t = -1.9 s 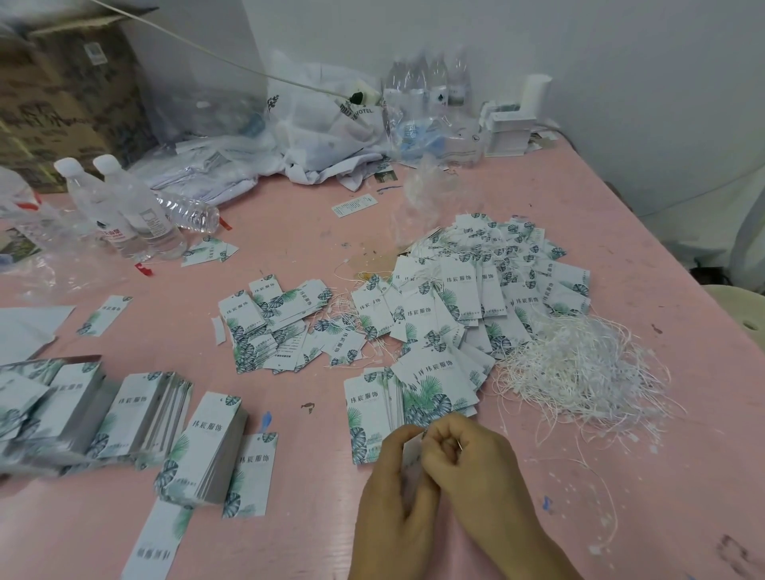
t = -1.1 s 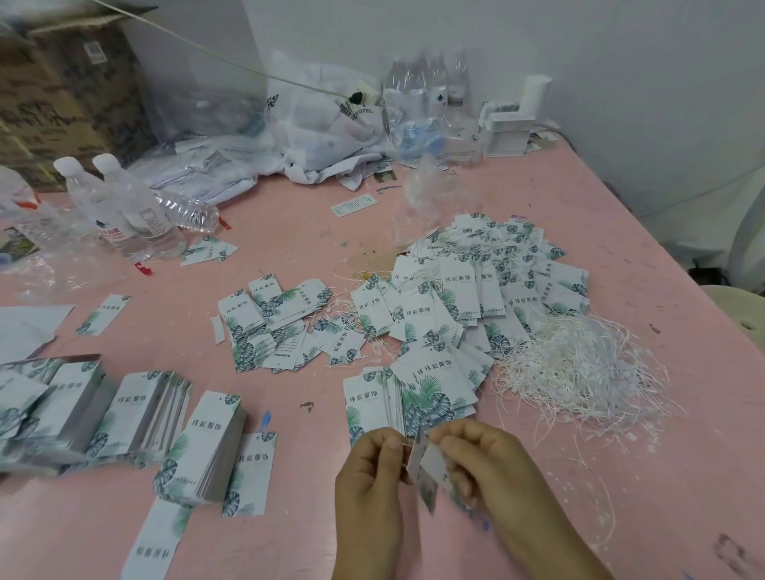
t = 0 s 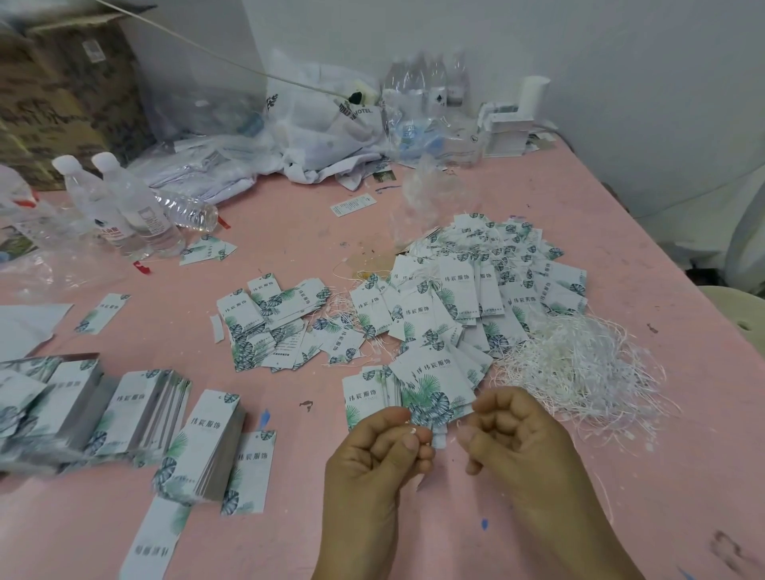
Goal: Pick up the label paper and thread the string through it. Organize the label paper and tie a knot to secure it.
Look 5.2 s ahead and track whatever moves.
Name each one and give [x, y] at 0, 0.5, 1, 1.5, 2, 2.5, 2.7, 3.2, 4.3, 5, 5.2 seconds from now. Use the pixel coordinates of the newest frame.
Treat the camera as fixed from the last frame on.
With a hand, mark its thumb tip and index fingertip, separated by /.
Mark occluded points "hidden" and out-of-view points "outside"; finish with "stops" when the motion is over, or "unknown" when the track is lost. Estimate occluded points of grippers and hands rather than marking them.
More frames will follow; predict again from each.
pair of leaf-print paper tags: [435, 440] [436, 439] [443, 438] hidden hidden hidden hidden [438, 448] [468, 407] [456, 291] [456, 291]
white tag string: [440, 431] [444, 431] [447, 442] [454, 440] [453, 441] [448, 445] [448, 450] [448, 456] hidden hidden hidden
left hand: [424, 446]/[415, 421] [426, 432]/[426, 428] [439, 455]/[435, 433] [460, 462]/[453, 451] [456, 461]/[459, 456] [454, 461]/[453, 458] [464, 466]/[456, 463] [452, 464]/[443, 475] [388, 435]/[397, 445] [363, 422]/[343, 421] [362, 416]/[345, 424]
right hand: [455, 434]/[461, 415] [452, 438]/[447, 419] [476, 434]/[452, 414] [457, 443]/[453, 428] [462, 456]/[449, 439] [447, 454]/[444, 450] [450, 461]/[440, 457] [453, 458]/[450, 453] [473, 410]/[463, 401] [440, 397]/[456, 379] [437, 388]/[462, 372]

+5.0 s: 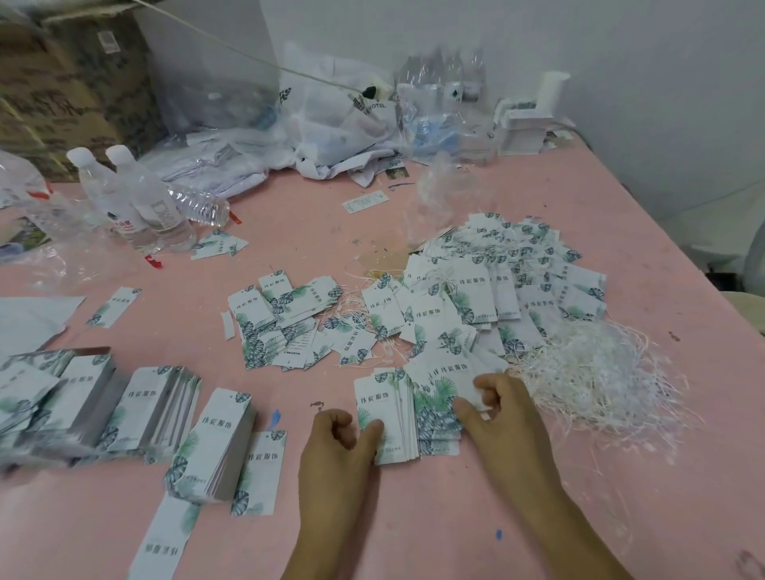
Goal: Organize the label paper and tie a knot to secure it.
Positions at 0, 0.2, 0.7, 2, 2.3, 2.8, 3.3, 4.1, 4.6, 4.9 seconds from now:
leaf-print paper tag: [378, 420] [378, 420] [380, 416] [378, 378] [372, 404] [366, 421] [361, 422] [374, 447] [391, 446] [396, 458]
leaf-print paper tag: hidden hidden [465, 371] [452, 457] [472, 419] hidden hidden hidden hidden hidden
leaf-print paper tag: hidden hidden hidden hidden hidden hidden [396, 413] [416, 456] [433, 478] [440, 489]
left hand: [376, 424]/[355, 423] [375, 418]/[357, 425] [376, 417]/[359, 429] [375, 388]/[369, 414] [372, 415]/[374, 443] [363, 436]/[358, 465] [373, 430]/[364, 454] [396, 437]/[409, 426] [425, 461]/[424, 435] [435, 469]/[436, 446]
right hand: [455, 402]/[471, 384] [452, 392]/[478, 376] [469, 378]/[483, 392] [454, 472]/[449, 464] [474, 428]/[472, 407] [428, 406]/[429, 396] [405, 434]/[414, 448] [429, 469]/[424, 479] [519, 431]/[531, 440] [528, 430]/[535, 445]

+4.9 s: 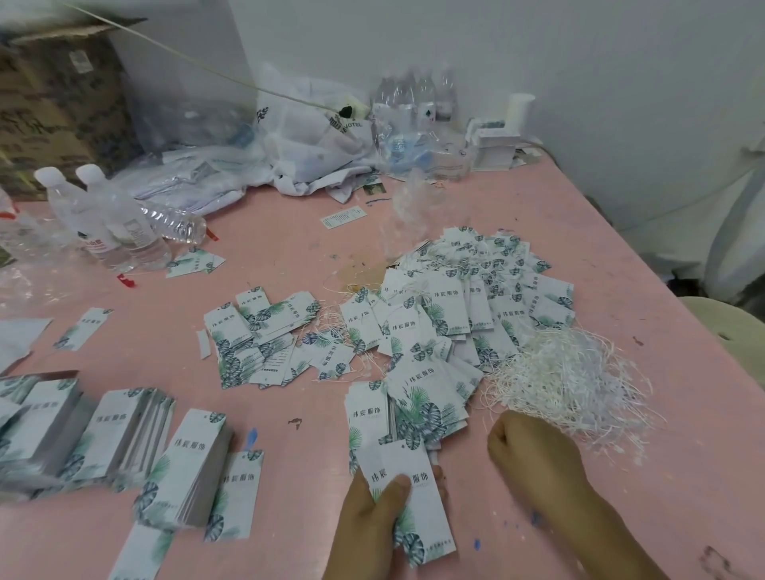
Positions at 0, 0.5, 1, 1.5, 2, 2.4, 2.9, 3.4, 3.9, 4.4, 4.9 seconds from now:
leaf-print paper tag: [373, 472] [376, 480] [384, 490] [374, 484] [381, 484] [383, 493] [372, 478] [371, 483] [331, 474] [365, 478] [380, 486]
leaf-print paper tag: [417, 502] [418, 513] [424, 522] [414, 513] [419, 520] [426, 523] [402, 532] [408, 536] [410, 521] [454, 561] [442, 551]
white tag string: [493, 428] [476, 419] [480, 415] [442, 499] [443, 509] [428, 460] [416, 465] [403, 469] [390, 474] [416, 461] [405, 464]
left hand: [411, 482]/[413, 459] [415, 492]/[414, 470] [421, 514]/[423, 482] [413, 501]/[412, 461] [417, 486]/[419, 457] [408, 490]/[418, 466] [421, 501]/[413, 471] [421, 507]/[410, 485] [363, 463]/[358, 450] [397, 470]/[392, 453] [398, 478]/[399, 447]
right hand: [503, 438]/[509, 453] [495, 435]/[471, 426] [489, 434]/[485, 426] [421, 470]/[418, 474] [416, 465]/[422, 475] [416, 474]/[418, 459] [410, 492]/[427, 492] [407, 499]/[428, 499] [452, 474]/[443, 471] [403, 474]/[400, 465] [405, 466]/[406, 475]

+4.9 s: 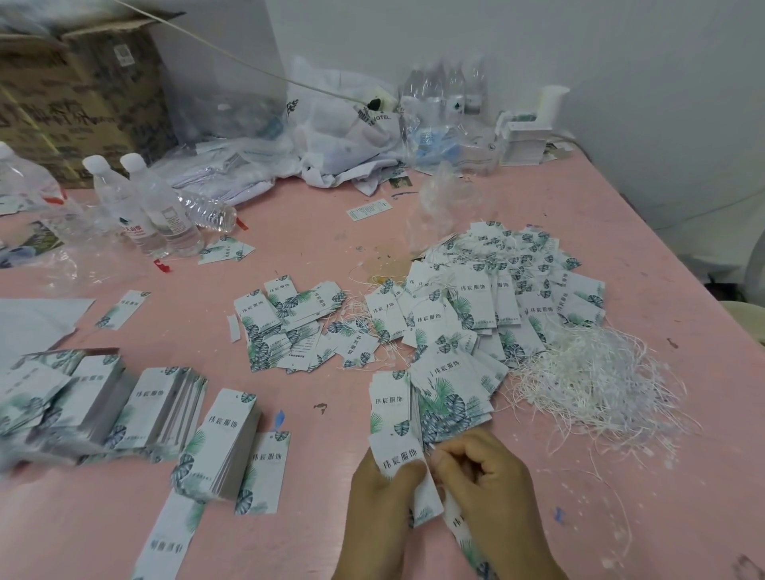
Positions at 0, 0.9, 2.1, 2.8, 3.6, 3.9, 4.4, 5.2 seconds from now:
leaf-print paper tag: [405, 472] [412, 459] [410, 502] [409, 484] [440, 496] [444, 499] [443, 503] [456, 513]
leaf-print paper tag: [466, 538] [437, 482] [464, 500] [430, 475] [446, 493] [447, 499] [446, 503] [458, 513]
white tag string: [430, 452] [450, 448] [441, 473] [456, 472] [451, 459] [452, 457] [450, 458] [455, 469]
left hand: [423, 465]/[424, 436] [430, 466]/[433, 436] [367, 440]/[391, 453] [387, 441]/[395, 431] [442, 461]/[448, 464] [447, 461]/[454, 468] [444, 461]/[455, 471] [454, 472]/[459, 483]
right hand: [430, 454]/[433, 463] [430, 449]/[434, 463] [477, 480]/[462, 483] [497, 476]/[482, 464] [462, 466]/[451, 452] [458, 461]/[447, 461] [455, 457]/[447, 464] [452, 466]/[450, 474]

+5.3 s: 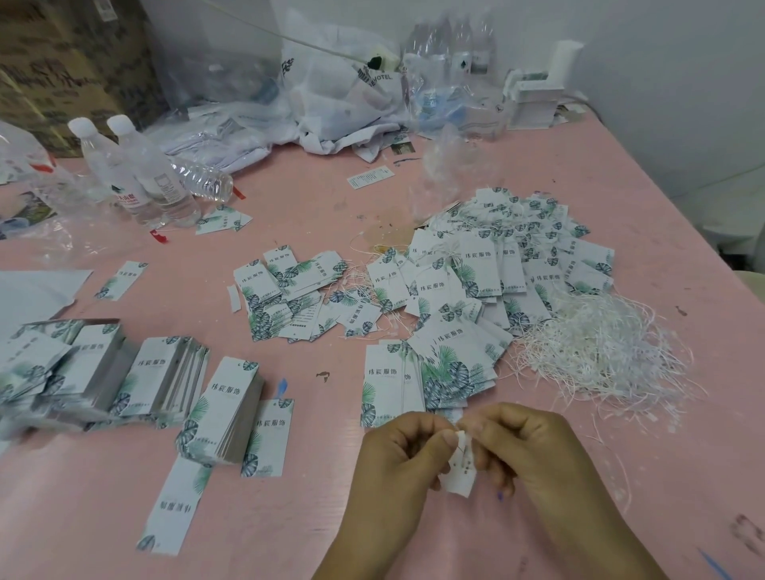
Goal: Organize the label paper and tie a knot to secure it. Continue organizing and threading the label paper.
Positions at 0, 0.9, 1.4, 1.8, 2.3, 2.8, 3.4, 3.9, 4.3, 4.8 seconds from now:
leaf-print paper tag: [459, 470] [493, 415] hidden hidden hidden hidden hidden hidden hidden hidden
leaf-print paper tag: [461, 470] [490, 410] hidden hidden hidden hidden hidden hidden hidden hidden
leaf-print paper tag: hidden [384, 377] [384, 377] [385, 384] [377, 384] [365, 411] [412, 434] [390, 421] [392, 418] [409, 431]
leaf-print paper tag: hidden hidden hidden [463, 348] [463, 348] [458, 344] [461, 343] [439, 423] [444, 430] [440, 440]
left hand: [458, 436]/[460, 448] [403, 402]/[412, 405] [399, 417]/[394, 415] [378, 410]/[352, 398] [373, 389]/[355, 415] [389, 424]/[389, 404] [428, 437]/[428, 412] [412, 408]/[417, 392] [423, 411]/[425, 390] [430, 429]/[440, 417]
right hand: [470, 426]/[459, 429] [496, 413]/[486, 399] [488, 306]/[492, 291] [458, 364]/[481, 349] [487, 372]/[498, 359] [458, 365]/[481, 349] [477, 351]/[493, 373] [464, 425]/[468, 451] [466, 437]/[452, 443] [541, 399]/[542, 396]

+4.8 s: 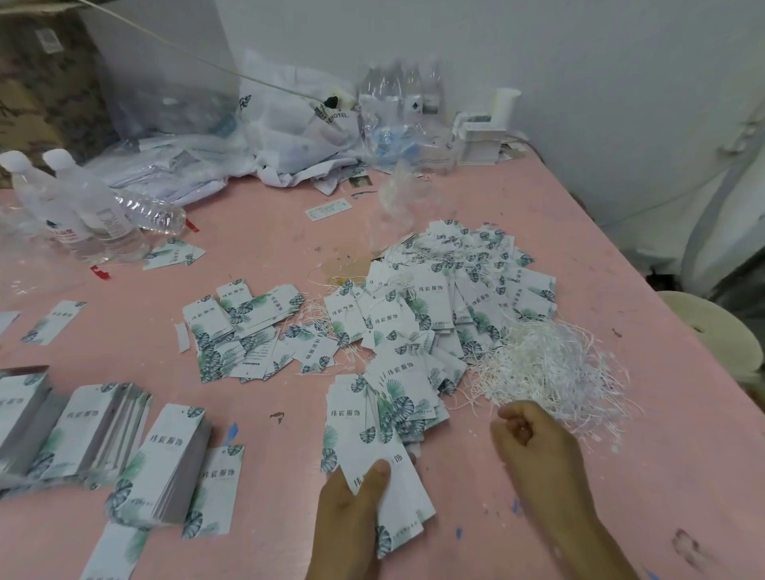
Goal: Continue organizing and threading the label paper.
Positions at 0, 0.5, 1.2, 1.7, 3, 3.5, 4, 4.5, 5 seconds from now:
leaf-print paper tag: [397, 478] [392, 478] [391, 477] [388, 478] [389, 479] [389, 480] [389, 481] [392, 479] [385, 497]
white tag string: hidden hidden [484, 364] [498, 419] [468, 425] [492, 392] [509, 374] [411, 449] [415, 451]
left hand: [386, 467]/[396, 454] [394, 459]/[388, 445] [385, 462]/[387, 439] [381, 466]/[380, 443] [381, 464]/[382, 443] [380, 465]/[381, 446] [383, 466]/[385, 445] [390, 466]/[390, 442] [393, 472]/[386, 433]
right hand: [494, 427]/[495, 424] [476, 400]/[481, 400] [483, 337]/[477, 349] [485, 427]/[485, 418] [473, 433]/[470, 426] [494, 410]/[479, 377] [509, 367]/[516, 359] [408, 442]/[406, 453] [393, 453]/[391, 454]

